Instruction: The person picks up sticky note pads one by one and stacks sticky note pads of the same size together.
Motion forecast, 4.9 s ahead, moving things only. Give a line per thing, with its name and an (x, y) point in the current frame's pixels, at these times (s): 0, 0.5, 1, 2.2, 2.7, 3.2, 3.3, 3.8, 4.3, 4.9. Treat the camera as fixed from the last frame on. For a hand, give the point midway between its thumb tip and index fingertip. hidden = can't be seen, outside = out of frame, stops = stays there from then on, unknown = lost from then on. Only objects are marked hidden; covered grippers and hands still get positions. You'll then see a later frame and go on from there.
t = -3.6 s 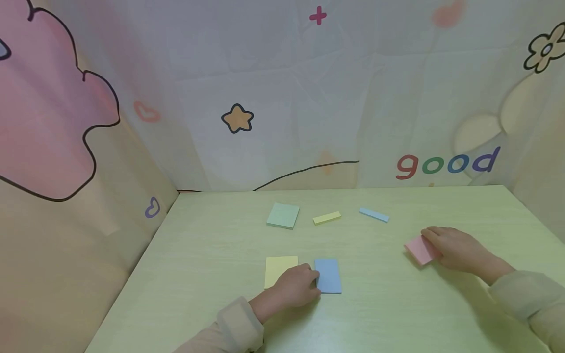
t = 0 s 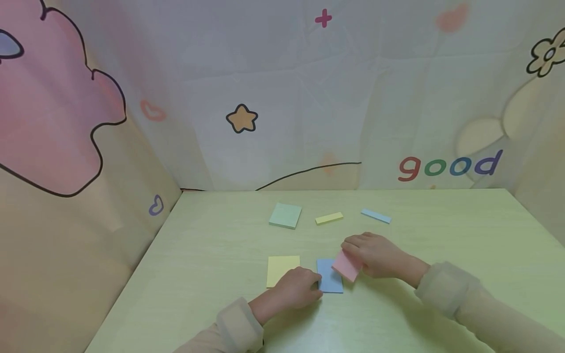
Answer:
pink sticky note pad: (348, 265) (342, 268) (339, 270) (334, 275) stops
right hand: (348, 249) (342, 254) (339, 255) (329, 259) (326, 258) (324, 260) (324, 259) (327, 258) (342, 254) (338, 254)

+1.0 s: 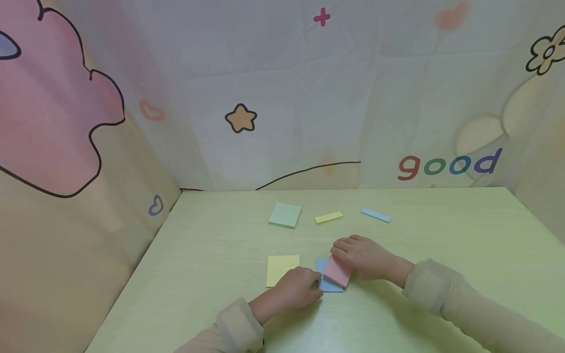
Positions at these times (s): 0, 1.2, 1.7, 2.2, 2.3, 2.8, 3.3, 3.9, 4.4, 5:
right hand: (338, 254) (329, 259) (325, 258) (324, 259) (324, 259) (327, 257) (341, 254) (337, 254) stops

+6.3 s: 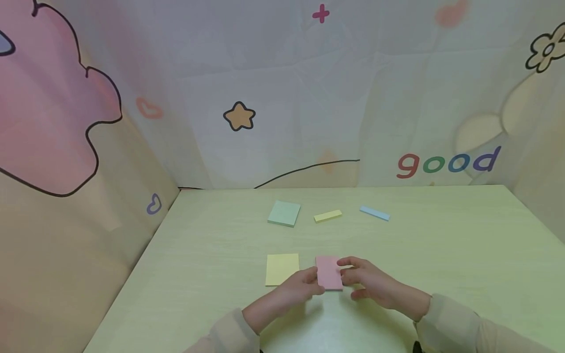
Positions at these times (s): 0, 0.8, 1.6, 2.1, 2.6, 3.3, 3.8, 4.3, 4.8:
left hand: (325, 272) (323, 271) (325, 271) (319, 263) (316, 259) (311, 247) (298, 236) (285, 228) (272, 223)
right hand: (337, 265) (342, 260) (339, 250) (332, 242) (329, 239) (324, 234) (319, 229) (314, 226) (307, 219)

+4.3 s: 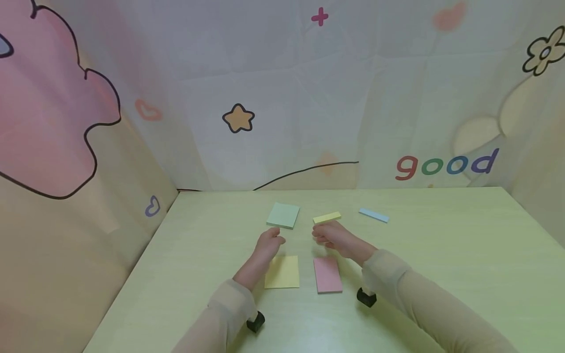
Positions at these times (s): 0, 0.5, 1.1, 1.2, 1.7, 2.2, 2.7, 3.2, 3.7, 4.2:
left hand: (284, 230) (271, 225) (271, 222) unknown
right hand: (313, 228) (306, 221) (301, 222) (301, 221) (295, 216) (296, 217) (296, 218) (298, 219) stops

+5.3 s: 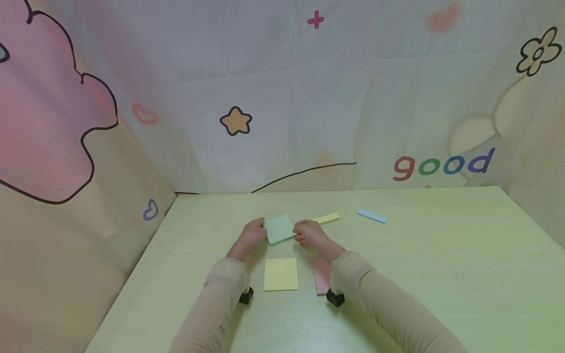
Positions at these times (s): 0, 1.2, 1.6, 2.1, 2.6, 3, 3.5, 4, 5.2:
left hand: (267, 224) (267, 237) (267, 240) (266, 242) (267, 244) (269, 246) (271, 249) (269, 231) (267, 236)

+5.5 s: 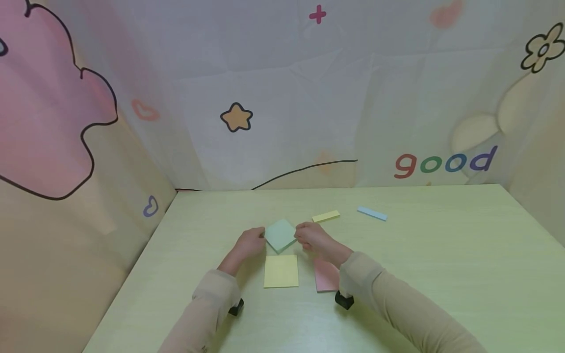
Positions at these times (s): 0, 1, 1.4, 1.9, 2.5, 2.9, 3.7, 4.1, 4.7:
left hand: (266, 237) (267, 242) (267, 244) (268, 245) (271, 250) (272, 252) (270, 232) (274, 233) (273, 241)
right hand: (297, 227) (297, 228) (295, 229) (296, 229) (296, 228) (295, 228) (295, 230) (293, 240) (290, 249)

